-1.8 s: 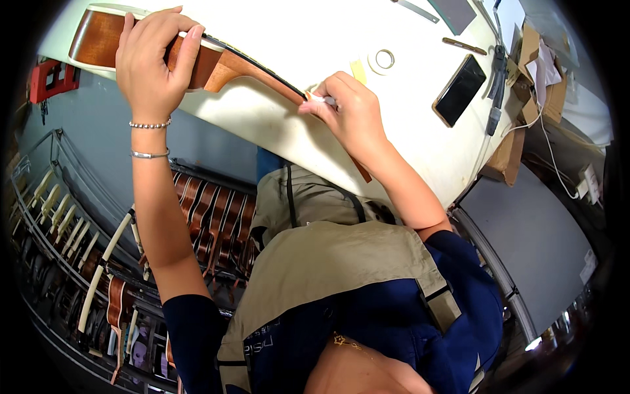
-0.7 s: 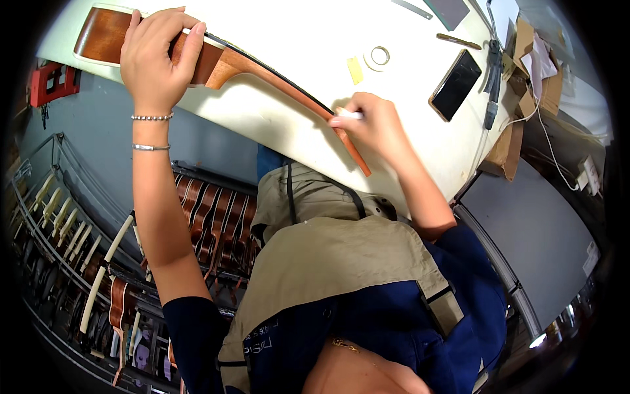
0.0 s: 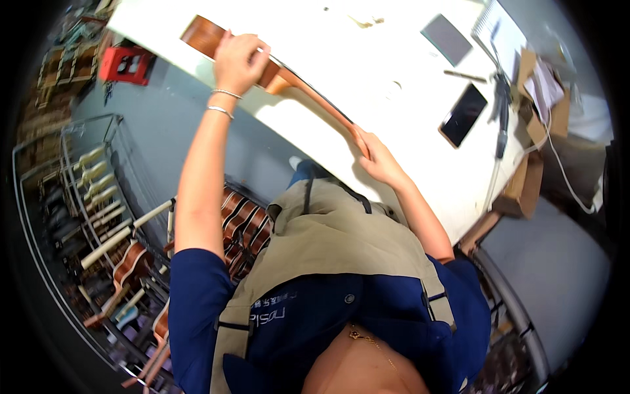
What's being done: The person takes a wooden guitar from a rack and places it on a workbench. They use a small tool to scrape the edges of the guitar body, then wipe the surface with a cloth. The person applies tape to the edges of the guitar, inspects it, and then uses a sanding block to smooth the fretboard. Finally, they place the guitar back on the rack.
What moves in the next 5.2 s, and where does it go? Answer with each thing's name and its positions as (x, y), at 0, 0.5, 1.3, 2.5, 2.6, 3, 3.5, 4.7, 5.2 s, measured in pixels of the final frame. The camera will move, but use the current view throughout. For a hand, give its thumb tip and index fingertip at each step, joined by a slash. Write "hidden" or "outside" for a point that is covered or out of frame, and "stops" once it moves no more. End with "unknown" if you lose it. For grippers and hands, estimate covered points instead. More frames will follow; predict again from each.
small wooden ukulele with taped fretboard: (270, 74) (171, 182) (143, 103) (226, 64) stops
larger wooden ukulele with engraved rosette: hidden (168, 332) (168, 332) (168, 332) (168, 332) (169, 345) (146, 319) (225, 157) (223, 160)
left hand: (268, 50)/(263, 48) (268, 138)/(268, 130) (212, 146)/(203, 121) (151, 340)/(152, 361) (152, 362)/(153, 381) (145, 368)/(144, 379) (121, 363)/(117, 356) (154, 184)/(162, 172) (151, 187)/(159, 176)
right hand: (366, 157)/(354, 123) (333, 154)/(288, 133) (263, 156)/(267, 118) (274, 43)/(286, 25) (277, 55)/(285, 38) (273, 69)/(271, 52) (256, 149)/(248, 136) (369, 149)/(340, 127) (366, 158)/(337, 135)

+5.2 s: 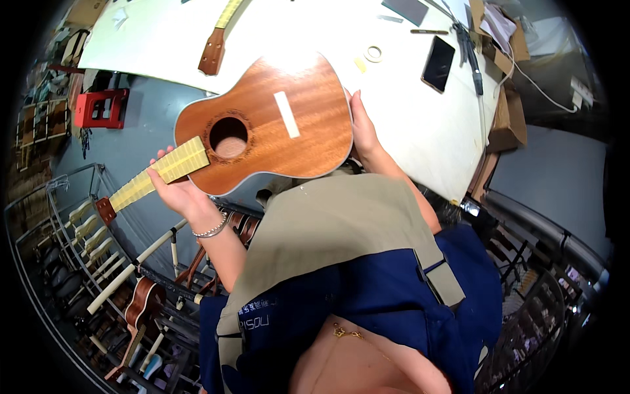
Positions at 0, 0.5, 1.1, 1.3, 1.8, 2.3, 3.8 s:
larger wooden ukulele with engraved rosette: (217, 146) (216, 133) (245, 121) (234, 120) (218, 124) (232, 136) (233, 139)
left hand: (148, 172)/(155, 160) (151, 166)/(160, 148) (151, 169)/(148, 148) (166, 193)/(140, 145) (154, 162)/(158, 141) (178, 157)/(189, 143) (168, 138)/(164, 133)
right hand: (359, 90)/(327, 84) (365, 85)/(327, 88) (374, 95)/(343, 96) (350, 122)/(349, 102) (325, 131)/(343, 83) (323, 143)/(340, 84) (330, 129)/(353, 63)

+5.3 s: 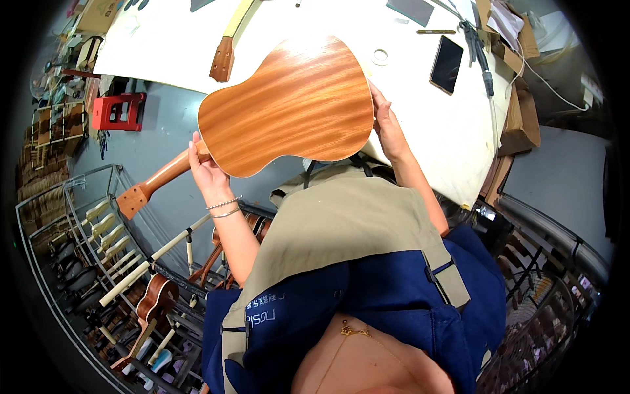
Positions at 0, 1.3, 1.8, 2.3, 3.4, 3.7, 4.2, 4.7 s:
larger wooden ukulele with engraved rosette: (241, 126) (253, 125) (262, 127) (254, 130) (290, 121) (279, 113) (252, 132) (268, 130)
left hand: (189, 143)/(196, 133) (186, 145)/(191, 122) (192, 151)/(191, 124) (187, 149)/(192, 125) (206, 136)/(208, 108) (176, 149)/(182, 117) (161, 172)/(181, 140) (167, 182)/(179, 148)
right hand: (389, 99)/(363, 80) (389, 106)/(381, 86) (393, 115)/(391, 90) (387, 124)/(391, 92) (404, 110)/(397, 89) (415, 87)/(389, 85) (411, 129)/(386, 139) (396, 127)/(376, 138)

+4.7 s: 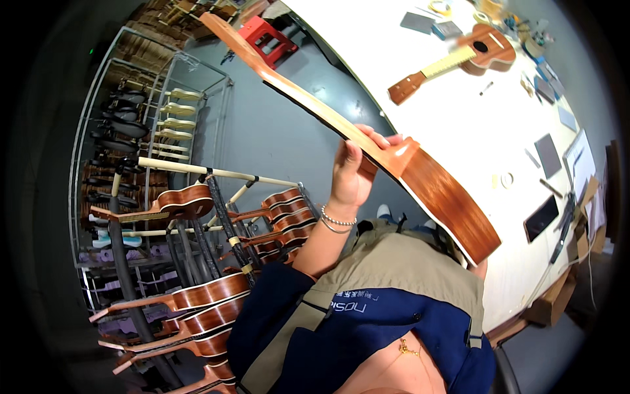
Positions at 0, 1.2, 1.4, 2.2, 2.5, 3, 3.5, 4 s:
larger wooden ukulele with engraved rosette: (413, 169) (418, 155) (486, 165) (514, 161) (512, 162) (491, 131) (486, 119) (464, 132)
left hand: (348, 144)/(372, 129) (356, 95)/(356, 72) (455, 87)/(461, 68) unknown
right hand: (480, 237)/(460, 234) (478, 198)/(457, 193) (489, 207)/(476, 200) (497, 207)/(489, 200) (495, 209)/(488, 203) (494, 214)/(487, 207) (495, 215)/(489, 208) (499, 213)/(493, 207)

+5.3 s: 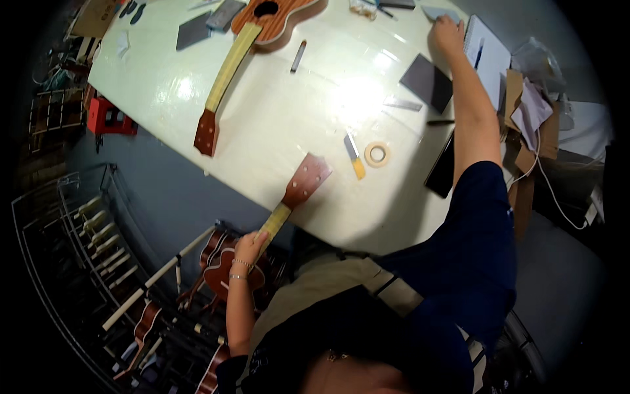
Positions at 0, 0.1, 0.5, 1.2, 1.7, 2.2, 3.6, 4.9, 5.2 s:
larger wooden ukulele with engraved rosette: (246, 258) (247, 259) (244, 254) (241, 264) (238, 262) (240, 264) (242, 265) (225, 272) (232, 287)
light blue sandpaper piece: (440, 15) (428, 29) (312, 173) (308, 182) (315, 178) (312, 181) (303, 178) (444, 66) (444, 66)
left hand: (266, 233)/(263, 237) (265, 234)/(264, 238) (265, 229)/(263, 235) (265, 228)/(264, 236) (263, 230)/(262, 236) (262, 232)/(261, 237) (262, 234)/(256, 237) (250, 246)/(238, 241) (253, 249)/(241, 242)
right hand: (439, 27)/(437, 17) (429, 23)/(425, 10) (319, 174)/(317, 170) (336, 196)/(315, 176) (342, 195)/(318, 176) (313, 197)/(303, 170) (293, 209)/(290, 175) (315, 132)/(326, 103) (296, 204)/(317, 162)

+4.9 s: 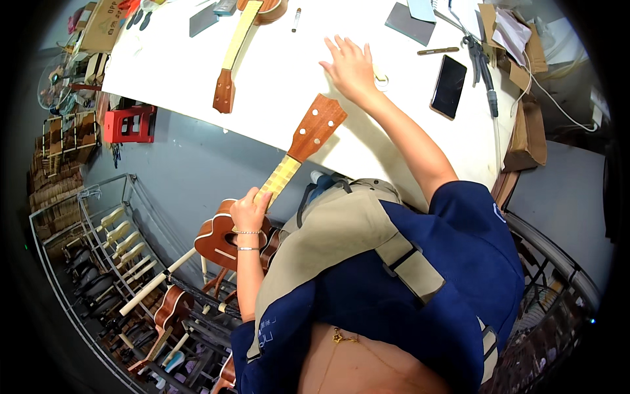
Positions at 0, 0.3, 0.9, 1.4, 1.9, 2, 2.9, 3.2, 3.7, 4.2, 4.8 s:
larger wooden ukulele with engraved rosette: (244, 223) (250, 226) (250, 234) (207, 232) (188, 218) (189, 219) (215, 199) (212, 204) (217, 198) (261, 137) (301, 115)
scraper blade with yellow taped handle: (373, 70) (373, 70) (373, 70) (373, 70) (373, 70) (373, 70) (373, 70) (373, 70) (373, 70) (373, 70) (400, 84)
left hand: (269, 190)/(257, 190) (272, 191)/(260, 190) (272, 193)/(267, 196) (174, 199)/(197, 201) (124, 260)/(136, 245) (126, 260)/(139, 245) (151, 252)/(139, 229) (151, 254)/(140, 232) (145, 212)/(145, 195) (228, 77)/(227, 51) (346, 78)/(339, 80)
right hand: (317, 65)/(323, 44) (307, 118)/(320, 79) (329, 94)/(332, 75) (347, 75)/(351, 59) (309, 125)/(292, 145) (309, 125)/(293, 145) (343, 159)/(334, 122) (343, 164)/(335, 127) (333, 158)/(332, 128) (386, 73)/(388, 75) (395, 90)/(393, 82)

